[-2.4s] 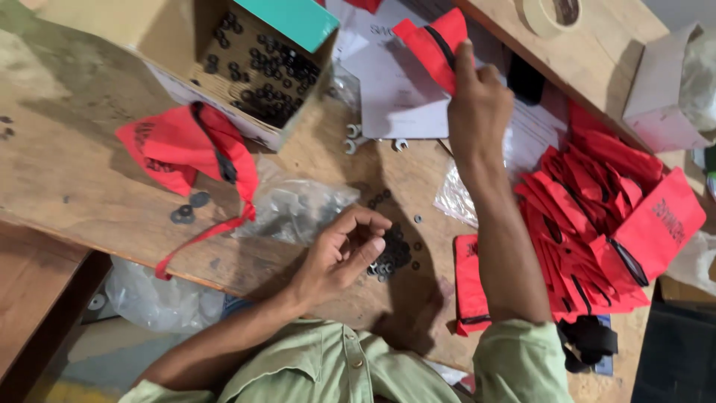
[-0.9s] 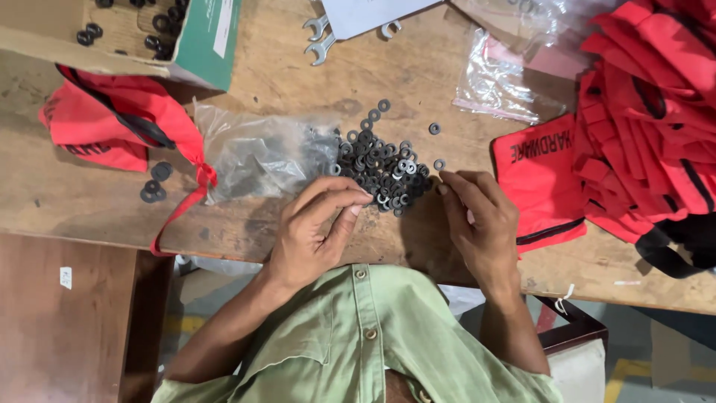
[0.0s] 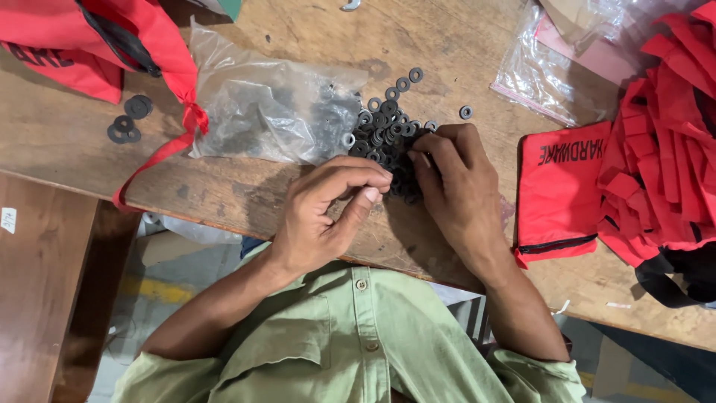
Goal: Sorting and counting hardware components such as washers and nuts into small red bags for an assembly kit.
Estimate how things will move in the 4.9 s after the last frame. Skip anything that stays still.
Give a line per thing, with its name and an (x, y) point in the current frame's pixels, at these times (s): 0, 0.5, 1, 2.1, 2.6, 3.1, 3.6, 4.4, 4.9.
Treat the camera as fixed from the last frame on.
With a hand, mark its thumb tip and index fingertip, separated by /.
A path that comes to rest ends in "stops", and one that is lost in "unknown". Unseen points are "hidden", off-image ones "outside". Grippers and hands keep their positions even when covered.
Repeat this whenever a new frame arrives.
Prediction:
dark metal washer: hidden hidden (366, 171) (368, 177) (366, 175) (370, 175) (375, 173) (345, 177) (344, 177)
dark metal washer: hidden hidden hidden (373, 166) (371, 164) (375, 163) (380, 160) (384, 158) (386, 157)
left hand: (374, 189)/(381, 179) (350, 164)/(394, 139) (310, 158)/(372, 140) (312, 161)/(379, 147) (306, 159)/(376, 144) (308, 159)/(379, 145) (310, 156)/(380, 141) stops
right hand: (416, 154)/(421, 141) (418, 154)/(412, 140) (411, 131)/(413, 118) (419, 87)/(407, 63) (420, 95)/(412, 74) (420, 121)/(414, 98) (432, 145)/(430, 128) (404, 169)/(396, 146) (398, 176)/(400, 153)

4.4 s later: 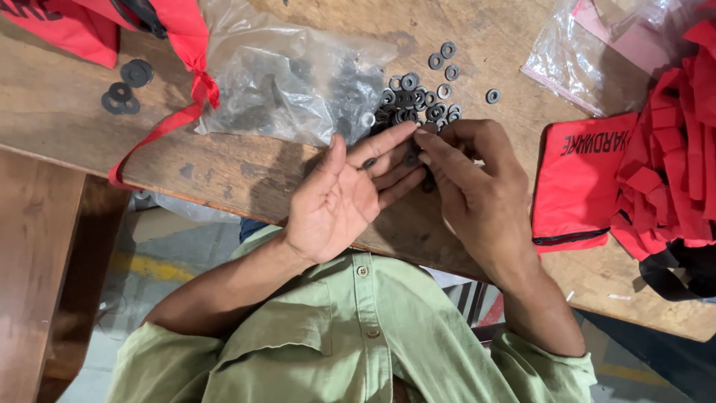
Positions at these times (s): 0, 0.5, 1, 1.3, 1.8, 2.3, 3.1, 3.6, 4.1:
dark metal washer: (411, 160) (409, 159) (391, 169) (390, 166) (395, 172) stops
right hand: (430, 157)/(425, 132) (423, 165)/(428, 140) (453, 170)/(458, 153) (513, 149)/(518, 126) (466, 169)/(475, 157) (490, 182)/(499, 166) (485, 176)/(497, 165) (489, 177)/(497, 168) (465, 180)/(473, 157)

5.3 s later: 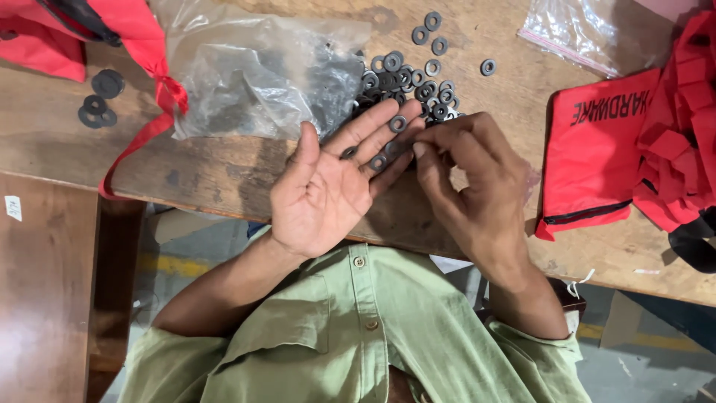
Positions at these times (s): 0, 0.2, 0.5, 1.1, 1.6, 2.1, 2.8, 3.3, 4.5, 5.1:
dark metal washer: (348, 152) (347, 155) (347, 155) (344, 156) (342, 158) (342, 153) (342, 158) (338, 159) (342, 158) (310, 151)
dark metal washer: (397, 123) (396, 124) (396, 124) (394, 125) (392, 125) (391, 119) (392, 122) (388, 123) (391, 124) (356, 111)
dark metal washer: (377, 162) (377, 163) (376, 164) (376, 164) (374, 163) (374, 160) (374, 165) (370, 165) (374, 165) (345, 156)
dark metal washer: (390, 148) (390, 150) (390, 150) (389, 147) (387, 145) (387, 141) (389, 145) (385, 146) (388, 146) (357, 135)
dark metal washer: hidden hidden hidden hidden hidden hidden hidden (390, 165) (394, 164) (366, 154)
left hand: (304, 121)/(395, 103) (301, 122)/(394, 103) (301, 121)/(394, 102) (299, 123)/(392, 104) (299, 124)/(389, 102) (296, 122)/(388, 98) (293, 126)/(391, 101) (289, 127)/(386, 101) (290, 126)/(390, 102) (244, 122)/(351, 90)
right hand: (421, 152)/(422, 138) (422, 143)/(428, 134) (429, 137)/(434, 131) (409, 163)/(413, 145) (471, 130)/(478, 123) (440, 148)/(436, 120) (415, 170)/(419, 155) (459, 169)/(474, 158) (481, 152)/(495, 145) (435, 147)/(439, 123)

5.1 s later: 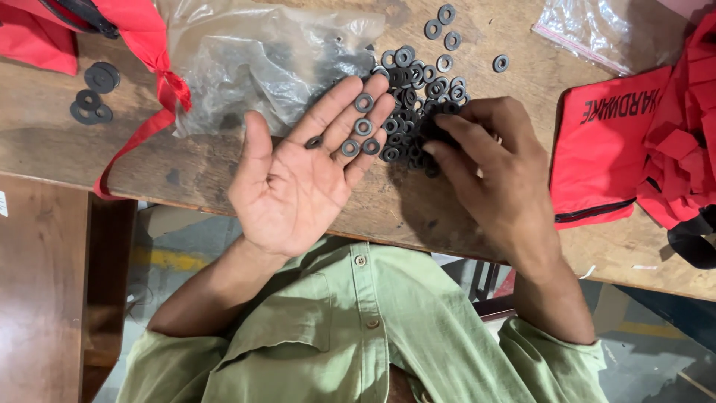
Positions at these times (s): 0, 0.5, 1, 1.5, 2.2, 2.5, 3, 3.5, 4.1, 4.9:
dark metal washer: (313, 142) (313, 142) (319, 147) (339, 155) (302, 150) (296, 138) (297, 142) stops
dark metal washer: (349, 148) (350, 148) (355, 153) (371, 165) (341, 157) (335, 145) (334, 150) stops
dark metal washer: (370, 147) (371, 146) (376, 153) (391, 167) (361, 156) (357, 144) (356, 150) hidden hidden (358, 151)
dark metal washer: hidden hidden (427, 131) (365, 132) (326, 120) (319, 106) stops
left hand: (248, 109)/(357, 81) (243, 110)/(358, 79) (250, 113)/(370, 87) (282, 119)/(384, 116) (243, 115)/(350, 88) (231, 106)/(342, 74) (229, 109)/(345, 77) (227, 110)/(349, 88) (228, 113)/(349, 90) (224, 108)/(348, 84)
right hand: (439, 142)/(445, 117) (417, 147)/(424, 121) (436, 138)/(438, 125) (380, 132)/(374, 111) (464, 114)/(462, 94) (434, 116)/(422, 90) (437, 100)/(438, 85) (368, 149)/(348, 131) (358, 153)/(317, 122) (410, 232)/(378, 209)

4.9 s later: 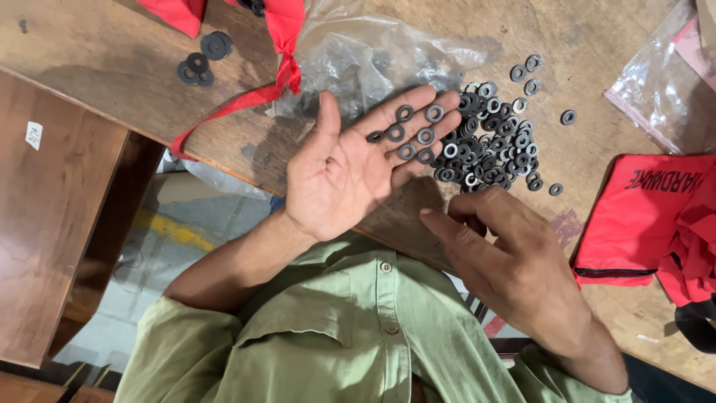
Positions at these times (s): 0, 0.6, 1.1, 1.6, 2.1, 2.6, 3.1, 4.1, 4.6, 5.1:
dark metal washer: (375, 137) (368, 130) (372, 132) (356, 126) (354, 128) (354, 131) (348, 128) (358, 135) stops
dark metal washer: (434, 113) (424, 105) (429, 108) (412, 95) (410, 95) (409, 99) (404, 94) (412, 101) (418, 101) (417, 105)
dark metal washer: (406, 151) (399, 144) (402, 147) (390, 138) (389, 139) (389, 142) (384, 139) (391, 142) (396, 143) hidden
dark metal washer: (425, 135) (417, 128) (421, 131) (408, 119) (406, 121) (405, 123) (400, 119) (408, 123) (413, 126) (411, 130)
dark metal washer: (425, 156) (419, 148) (421, 152) (411, 140) (410, 141) (409, 144) (405, 140) (412, 144) (416, 146) (415, 151)
dark metal washer: (404, 113) (394, 106) (399, 109) (381, 98) (379, 100) (379, 103) (373, 99) (384, 107) stops
dark metal washer: (395, 132) (388, 125) (391, 129) (375, 119) (374, 121) (373, 124) (367, 121) (378, 127) stops
dark metal washer: hidden hidden hidden hidden hidden hidden (427, 155) (366, 154) stops
left hand: (320, 90)/(429, 97) (312, 87)/(421, 86) (314, 86)/(423, 92) (285, 85)/(407, 72) (281, 87)/(403, 74) (281, 93)/(402, 76) (276, 92)/(397, 73) (291, 95)/(406, 87) (292, 93)/(409, 87) (290, 101)/(406, 89)
right hand: (449, 240)/(430, 212) (400, 352)/(391, 343) (500, 220)/(504, 215) (463, 164)/(468, 140) (460, 162)/(468, 134) (443, 148)/(449, 133) (444, 168)/(440, 150) (392, 164)/(383, 144) (432, 212)/(431, 174) (380, 203)/(379, 142)

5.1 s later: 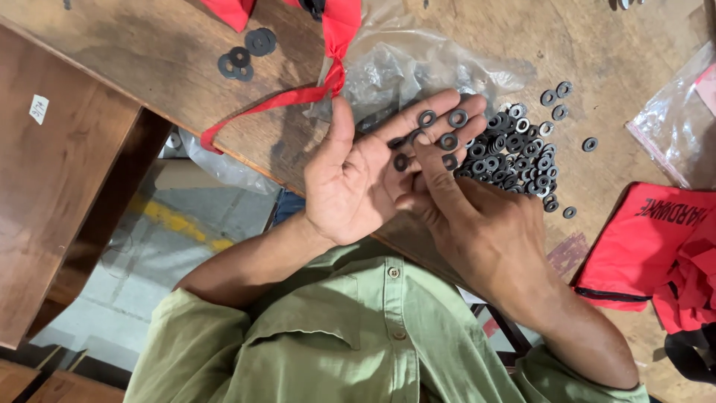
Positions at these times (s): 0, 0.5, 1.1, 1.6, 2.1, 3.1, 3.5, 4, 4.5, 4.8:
red HARDWARE pouch: (638, 244) (638, 244) (638, 244) (638, 244) (638, 244) (638, 244) (638, 244) (638, 244) (585, 260) (553, 241)
dark metal washer: (396, 142) (400, 149) (394, 145) (395, 142) (401, 146) (486, 177) hidden hidden hidden hidden
dark metal washer: (458, 118) (459, 127) (452, 120) (454, 117) (463, 122) (552, 166) hidden hidden hidden hidden
dark metal washer: hidden hidden (424, 158) (426, 156) (432, 161) (512, 199) hidden hidden hidden hidden
dark metal washer: (447, 141) (449, 149) (443, 142) (446, 141) (452, 146) (534, 188) hidden hidden hidden hidden
dark metal washer: (449, 162) (450, 168) (443, 163) (446, 160) (451, 165) (530, 207) hidden hidden hidden hidden
dark metal washer: (426, 119) (430, 127) (423, 121) (425, 118) (431, 123) (521, 160) hidden hidden hidden hidden
dark metal washer: (416, 137) (415, 138) (414, 139) (415, 137) (421, 141) (506, 176) hidden hidden hidden hidden
dark metal washer: (401, 162) (403, 168) (398, 163) (399, 161) (404, 166) (484, 197) hidden hidden hidden hidden
left hand: (330, 97)/(448, 101) (337, 100)/(458, 105) (332, 99)/(447, 106) (332, 96)/(450, 103) (339, 98)/(454, 107) (457, 116)/(553, 141) (555, 210)/(556, 231) (645, 302)/(631, 251) (548, 295)/(566, 271) (511, 279)/(517, 270)
right hand: (403, 210)/(413, 149) (410, 202)/(417, 141) (428, 237)/(434, 184) (433, 217)/(441, 169) (438, 191)/(462, 126) (574, 201)/(538, 159) (539, 202)/(528, 173) (554, 235)/(557, 201) (535, 332)/(523, 294) (523, 334)/(514, 298)

